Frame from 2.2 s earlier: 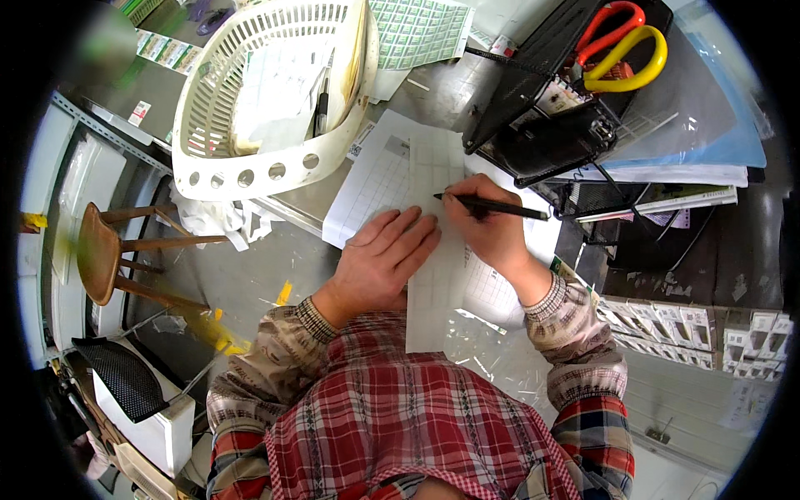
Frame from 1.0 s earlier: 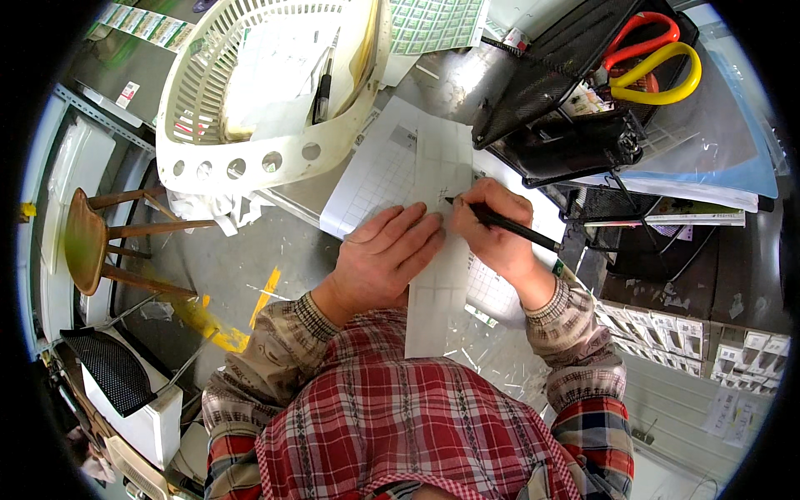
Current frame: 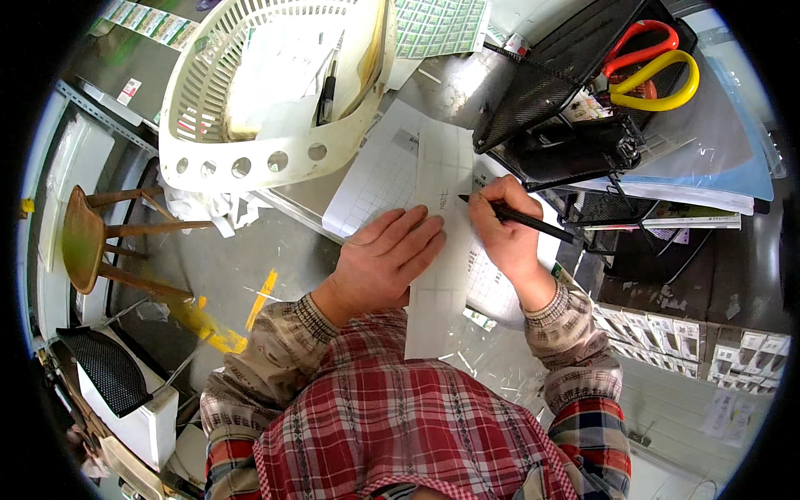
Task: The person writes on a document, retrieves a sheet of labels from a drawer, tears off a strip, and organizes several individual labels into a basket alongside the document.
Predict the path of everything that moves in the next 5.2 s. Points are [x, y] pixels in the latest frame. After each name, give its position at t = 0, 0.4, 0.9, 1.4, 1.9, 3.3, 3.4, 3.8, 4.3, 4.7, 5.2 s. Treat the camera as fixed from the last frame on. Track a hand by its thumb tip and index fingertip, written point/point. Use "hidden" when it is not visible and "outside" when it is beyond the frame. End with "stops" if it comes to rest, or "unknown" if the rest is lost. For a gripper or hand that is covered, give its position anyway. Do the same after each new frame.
black pen: [518, 219] [508, 223] [511, 224] [514, 170] hidden [514, 211] [514, 211] [514, 211] [514, 211] [514, 211] hidden
long white label strip: [441, 244] [440, 246] [441, 247] [441, 227] [425, 205] outside outside [276, 76] [276, 76] [195, 345] [309, 391]
white plastic basket with round holes: [278, 94] [278, 94] [278, 94] [278, 94] [278, 94] [278, 94] [278, 94] [275, 61] [231, 99] [178, 364] [279, 455]
left hand: [414, 270]/[439, 235] [418, 273]/[438, 234] [412, 271]/[438, 233] [422, 267]/[441, 230] [394, 259]/[432, 235] unknown
right hand: [475, 198]/[487, 205] [466, 204]/[481, 211] [469, 208]/[485, 213] [487, 189]/[506, 208] [468, 234]/[474, 256] [683, 213]/[710, 203] [582, 210]/[599, 200] [481, 242]/[490, 220] [475, 221]/[480, 201] [457, 316]/[459, 295] [287, 389]/[286, 380]

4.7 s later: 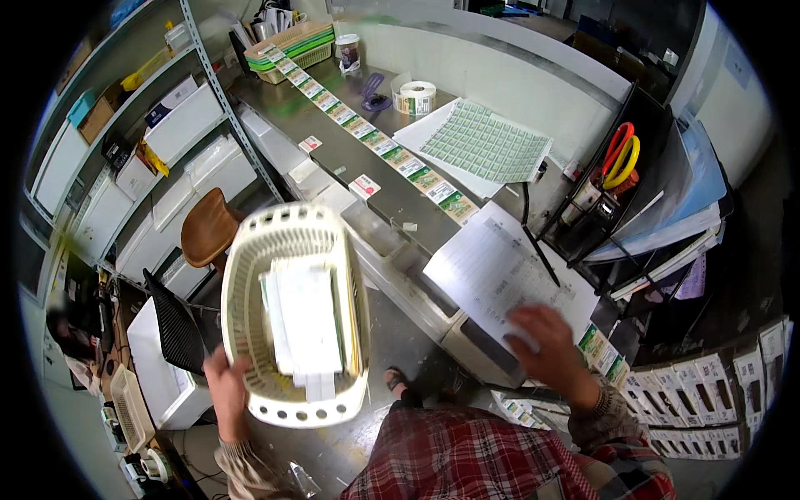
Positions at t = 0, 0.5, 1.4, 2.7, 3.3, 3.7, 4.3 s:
long white label strip: [306, 322] [364, 419] outside outside [365, 499] [405, 488] outside
white plastic basket with round holes: [298, 315] [321, 435] outside outside outside outside outside
left hand: [244, 362]/[248, 346] [281, 460]/[276, 447] outside outside outside outside outside
right hand: [511, 338]/[513, 317] [365, 378]/[365, 376] [234, 469]/[239, 467] [207, 474]/[214, 466] outside outside unknown

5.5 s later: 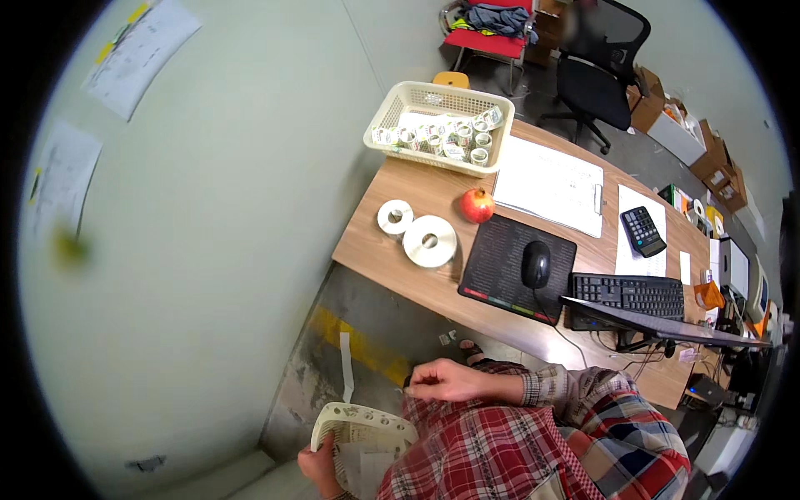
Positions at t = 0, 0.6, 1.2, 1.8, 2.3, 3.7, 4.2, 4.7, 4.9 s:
long white label strip: [369, 472] [314, 299] [333, 266] [347, 257] [314, 238] outside hidden hidden hidden
white plastic basket with round holes: [362, 450] [329, 288] [345, 250] [349, 236] [325, 220] outside outside outside outside
left hand: [330, 434]/[323, 443] [308, 247]/[294, 254] [327, 210]/[316, 223] [327, 218]/[327, 228] [297, 212]/[293, 208] outside/[596, 499] outside outside outside
right hand: [411, 392]/[424, 395] [357, 313]/[362, 323] [355, 279]/[358, 291] [373, 264]/[377, 278] [323, 254]/[333, 261] outside unknown

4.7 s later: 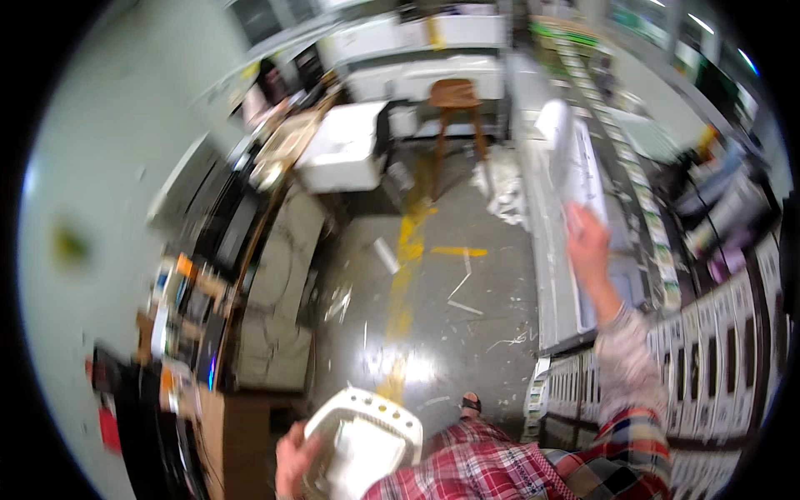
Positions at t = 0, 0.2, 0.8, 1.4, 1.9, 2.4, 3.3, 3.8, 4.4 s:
white plastic basket with round holes: [360, 447] outside outside hidden hidden hidden outside outside outside
printed sheet with table: [572, 169] [290, 436] outside outside hidden hidden outside stops
left hand: [317, 439]/[310, 428] [291, 468]/[305, 455] outside outside outside unknown
right hand: [562, 233]/[561, 215] [386, 470]/[369, 470] outside outside unknown

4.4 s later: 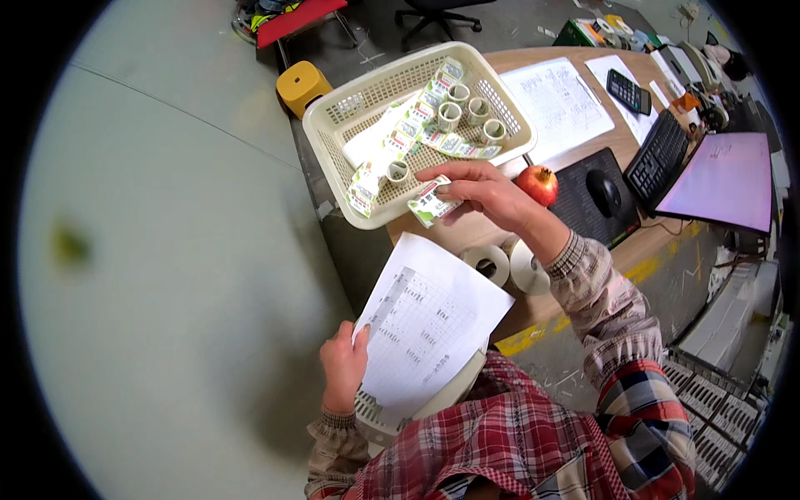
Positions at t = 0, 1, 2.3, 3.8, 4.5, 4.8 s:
white plastic basket with round holes: [412, 387] [408, 375] [409, 379] [417, 372] [422, 367] [417, 372]
printed sheet with table: [425, 325] [421, 320] [435, 319] [441, 318] [443, 313] [443, 329]
small green-white label roll: [432, 203] [468, 189] [402, 395] [430, 356] [437, 349] [430, 354]
small green-white label roll: [398, 172] [398, 172] [405, 175] [442, 193] [451, 189] [429, 274]
left hand: [365, 329]/[354, 339] [365, 329]/[354, 339] [378, 328]/[364, 335] [383, 318]/[369, 325] stops
right hand: [443, 188]/[425, 180] [472, 146]/[427, 184] [418, 174]/[403, 166] [446, 205]/[456, 189] [454, 202]/[461, 186] [450, 298]/[454, 272]

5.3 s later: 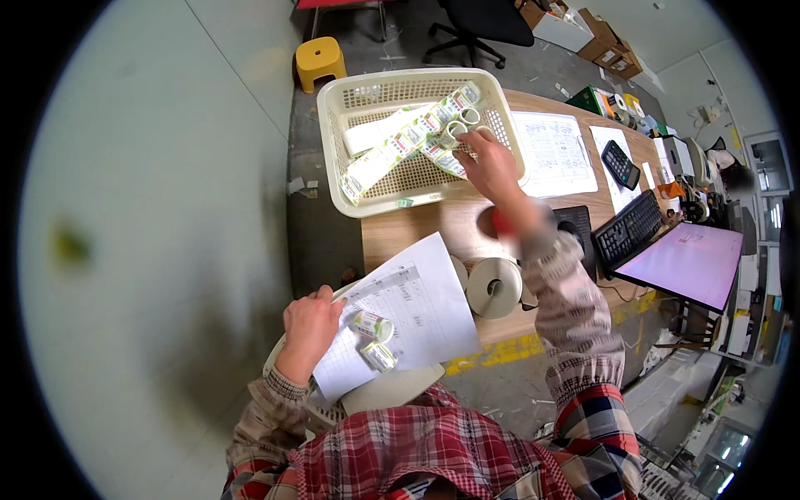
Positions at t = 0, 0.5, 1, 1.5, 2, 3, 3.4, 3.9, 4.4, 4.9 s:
printed sheet with table: [398, 316] [400, 319] [401, 316] [399, 316] [398, 317] [413, 322] [411, 322] [409, 316] stops
small green-white label roll: [371, 326] [380, 327] [379, 327] [375, 325] [376, 326] [386, 333] [385, 333] [383, 326] stops
small green-white label roll: [454, 134] [446, 145] [471, 193] [480, 189] [476, 192] [418, 164] stops
small green-white label roll: [490, 160] [490, 160] [490, 160] [490, 160] [490, 160] [484, 161] [481, 162] [482, 146] [475, 148] [463, 173]
right hand: [462, 156]/[464, 145] [454, 158]/[453, 152] [481, 192]/[474, 171] [489, 167]/[460, 162] [494, 170]/[461, 165] [479, 150]/[482, 147] [495, 156]/[496, 153] [489, 159]/[485, 154] [477, 157]/[465, 149] [459, 184]/[458, 139]

